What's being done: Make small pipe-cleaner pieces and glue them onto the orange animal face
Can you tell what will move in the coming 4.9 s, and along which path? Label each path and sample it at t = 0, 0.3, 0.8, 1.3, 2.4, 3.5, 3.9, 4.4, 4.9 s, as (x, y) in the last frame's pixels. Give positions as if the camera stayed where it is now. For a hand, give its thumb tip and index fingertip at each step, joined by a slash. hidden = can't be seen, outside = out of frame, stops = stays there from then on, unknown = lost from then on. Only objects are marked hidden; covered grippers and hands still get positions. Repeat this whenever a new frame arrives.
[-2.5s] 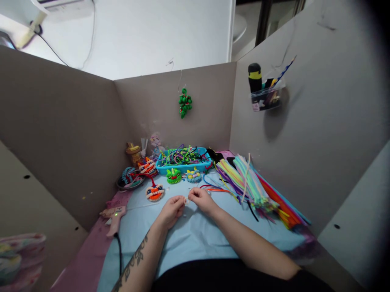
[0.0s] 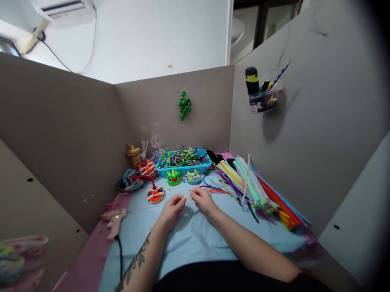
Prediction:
short pale pink pipe-cleaner piece: (188, 197) (185, 196) (186, 198) (186, 198) (184, 201) (183, 198) (184, 199) (184, 203) (183, 203)
left hand: (186, 199)/(185, 201) (185, 198)/(184, 201) (186, 198)/(186, 199) (186, 198)/(185, 199) (181, 197)/(181, 202) (180, 194)/(180, 200) (181, 195)/(180, 201) (184, 200)/(183, 205) (164, 200)/(164, 203)
right hand: (190, 192)/(193, 197) (187, 194)/(187, 197) (187, 194)/(188, 199) (187, 195)/(189, 200) (185, 200)/(188, 202) (185, 199)/(187, 201) (185, 198)/(190, 202) (183, 204)/(184, 200) (184, 201)/(187, 200)

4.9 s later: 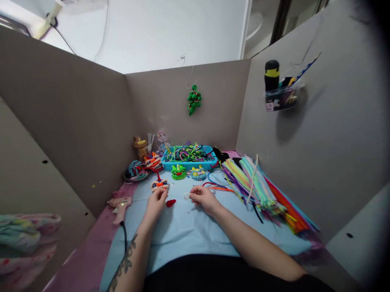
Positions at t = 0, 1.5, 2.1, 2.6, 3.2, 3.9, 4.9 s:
short pale pink pipe-cleaner piece: (187, 196) (178, 192) (178, 191) (179, 192) stops
small red pipe-cleaner teardrop: (171, 203) (176, 192) (177, 192) (178, 192) (179, 193) stops
left hand: (169, 192)/(168, 194) (179, 193)/(176, 187) (177, 193)/(176, 190) (177, 193)/(176, 190) (181, 196)/(177, 189) (183, 196)/(181, 192) (179, 194)/(179, 190)
right hand: (189, 195)/(191, 194) (181, 189)/(182, 193) (182, 188)/(184, 188) (182, 188)/(182, 191) (183, 187)/(185, 192) stops

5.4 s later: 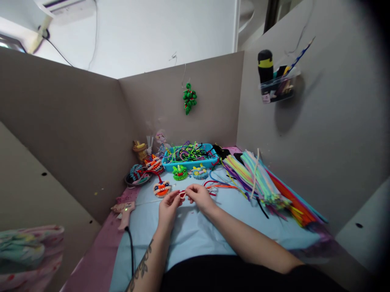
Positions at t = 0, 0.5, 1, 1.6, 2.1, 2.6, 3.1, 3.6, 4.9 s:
left hand: (181, 196)/(179, 191) (181, 196)/(180, 194) (180, 196)/(180, 194) (183, 197)/(183, 195) (186, 200)/(181, 190) (185, 199)/(183, 192) (179, 199)/(179, 196) (178, 201)/(180, 201) (180, 200)/(175, 198)
right hand: (186, 190)/(186, 193) (186, 190)/(186, 193) (186, 191)/(186, 194) (186, 192)/(187, 195) (187, 190)/(188, 194) (186, 192)/(188, 195) (187, 193)/(188, 195) (185, 195)/(182, 191) (183, 201)/(180, 202)

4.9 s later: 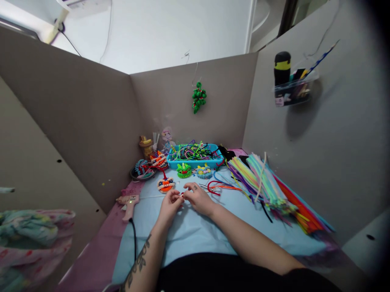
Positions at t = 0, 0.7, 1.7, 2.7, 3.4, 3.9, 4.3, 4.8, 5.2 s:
left hand: (184, 197)/(179, 194) (182, 195)/(177, 191) (182, 193)/(182, 197) (182, 195)/(179, 197) (184, 193)/(184, 196) stops
right hand: (187, 198)/(183, 199) (187, 194)/(184, 188) (183, 198)/(186, 200) (183, 202)/(187, 201) (184, 193)/(187, 195) (189, 190)/(189, 192) (187, 192)/(187, 196) stops

